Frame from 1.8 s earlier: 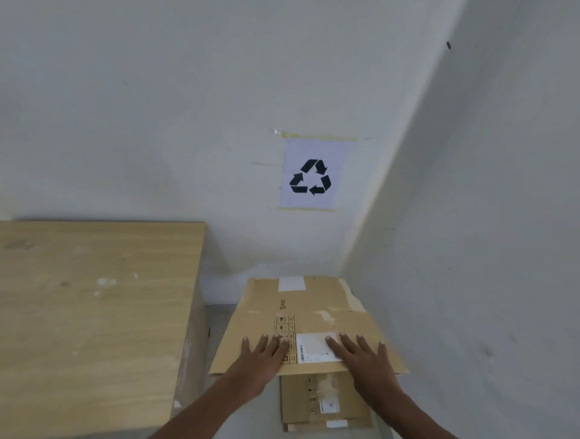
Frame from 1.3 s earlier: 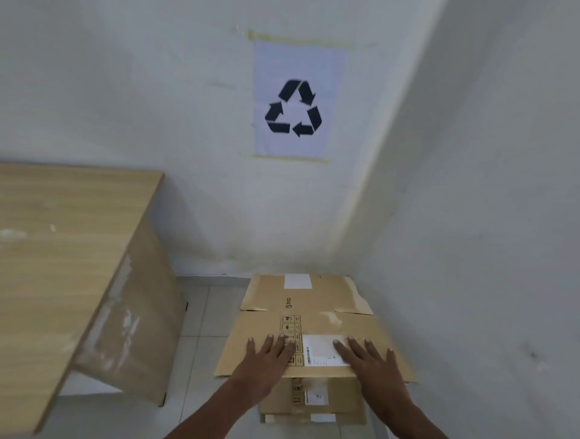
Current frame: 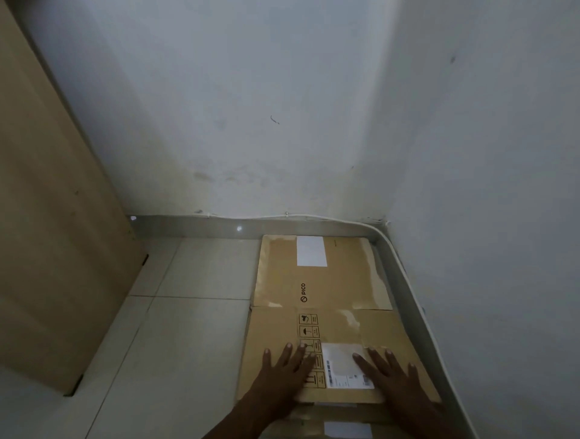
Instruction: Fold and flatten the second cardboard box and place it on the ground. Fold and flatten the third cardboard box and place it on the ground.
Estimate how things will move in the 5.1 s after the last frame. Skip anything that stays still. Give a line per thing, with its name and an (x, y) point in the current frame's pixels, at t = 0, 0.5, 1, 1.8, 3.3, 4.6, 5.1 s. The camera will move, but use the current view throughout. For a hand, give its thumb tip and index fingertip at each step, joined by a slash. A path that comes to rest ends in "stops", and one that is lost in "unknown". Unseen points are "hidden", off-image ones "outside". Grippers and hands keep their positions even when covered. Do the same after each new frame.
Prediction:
flattened cardboard box with white patch: (326, 313) (321, 319) (321, 318) (293, 169) hidden hidden hidden
left hand: (294, 395)/(311, 351) (299, 420)/(307, 366) (293, 420)/(306, 364) (139, 143)/(181, 108) unknown
right hand: (367, 391)/(356, 352) (351, 414)/(348, 368) (342, 415)/(343, 366) (358, 138)/(327, 99) unknown

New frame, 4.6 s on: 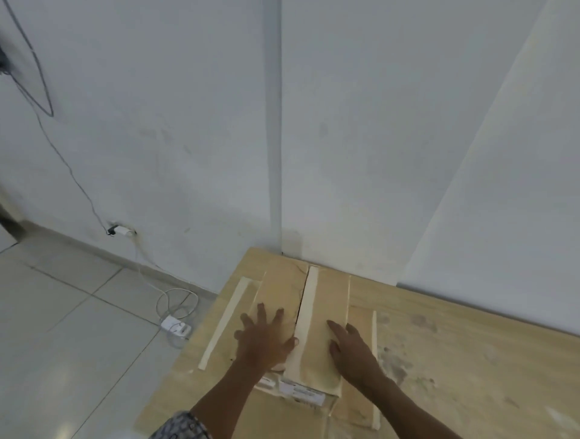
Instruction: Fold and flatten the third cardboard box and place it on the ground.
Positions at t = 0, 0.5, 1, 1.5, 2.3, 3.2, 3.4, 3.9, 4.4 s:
cardboard box with battery warning label: (299, 330) (379, 357) (386, 357) (386, 351) (392, 355) (393, 376) (396, 381) (380, 386) (372, 377)
left hand: (295, 339)/(278, 309) (376, 351)/(353, 323) (302, 306)/(311, 266) (350, 330)/(337, 331) (337, 367)/(336, 354) (365, 357)/(342, 336) (378, 367)/(366, 348) (349, 310)/(341, 292) (357, 301)/(349, 297)
right hand: (331, 341)/(330, 321) (376, 347)/(404, 336) (413, 322)/(421, 282) (459, 342)/(454, 315) (418, 300)/(415, 284) (393, 299)/(398, 302) (374, 297)/(378, 305) (354, 304)/(351, 316) (351, 315)/(335, 312)

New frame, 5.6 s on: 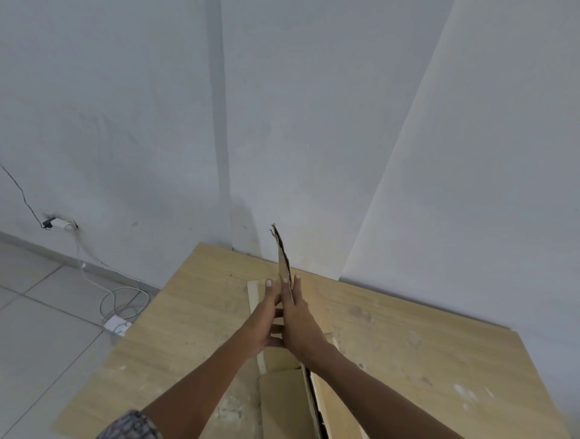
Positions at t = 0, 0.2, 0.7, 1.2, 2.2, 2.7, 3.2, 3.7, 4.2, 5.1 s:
cardboard box with battery warning label: (295, 351) (295, 347) (287, 314) (326, 359) (322, 354) (322, 335) (321, 330) (321, 328) (324, 328) (325, 365)
left hand: (271, 280)/(296, 291) (272, 274)/(296, 285) (290, 265)/(297, 252) (308, 347)/(318, 339) (319, 355)/(312, 332) (313, 337)/(308, 314) (309, 312)/(304, 294) (314, 301)/(297, 277) (316, 296)/(302, 277) (312, 356)/(309, 340)
right hand: (282, 326)/(283, 277) (274, 301)/(268, 268) (332, 281)/(319, 241) (369, 341)/(363, 328) (351, 346)/(357, 344) (340, 296)/(342, 282) (351, 294)/(360, 282) (336, 295)/(345, 281) (322, 310)/(326, 297) (338, 389)/(340, 371)

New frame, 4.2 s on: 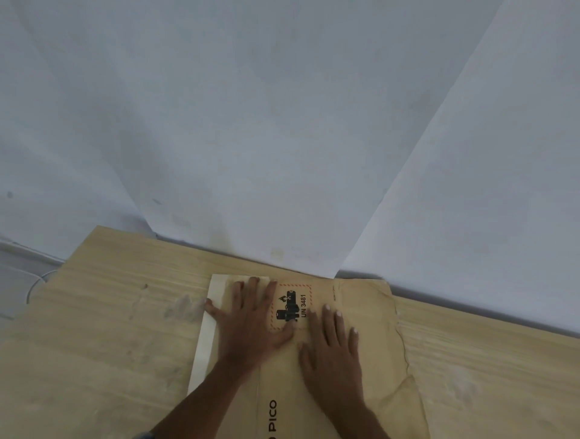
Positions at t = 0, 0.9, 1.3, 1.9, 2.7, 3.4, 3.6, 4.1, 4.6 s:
cardboard box with battery warning label: (308, 380) outside outside outside outside hidden hidden hidden hidden
left hand: (294, 321)/(270, 282) outside/(280, 409) outside outside outside unknown
right hand: (304, 345)/(312, 315) outside outside outside outside unknown

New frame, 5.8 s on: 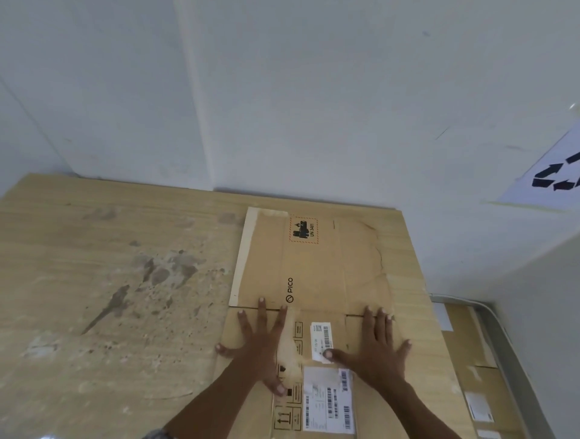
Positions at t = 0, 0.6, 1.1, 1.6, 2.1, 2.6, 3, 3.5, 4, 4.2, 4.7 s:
cardboard box with battery warning label: (313, 317) (314, 318) (320, 334) (397, 344) (577, 372) outside outside (539, 360) (482, 374) stops
left hand: (287, 397)/(284, 308) (297, 415)/(297, 356) outside/(307, 405) (324, 417)/(356, 372) (518, 409)/(539, 378) outside outside (507, 376)/(521, 361) (461, 403)/(469, 387) (462, 405)/(471, 389) (459, 410)/(469, 393)
right hand: (328, 348)/(378, 308) (305, 438)/(333, 375) outside/(346, 388) (475, 422)/(435, 374) outside outside outside (579, 389)/(558, 368) (515, 411)/(499, 393) (517, 412)/(501, 392) (504, 426)/(495, 395)

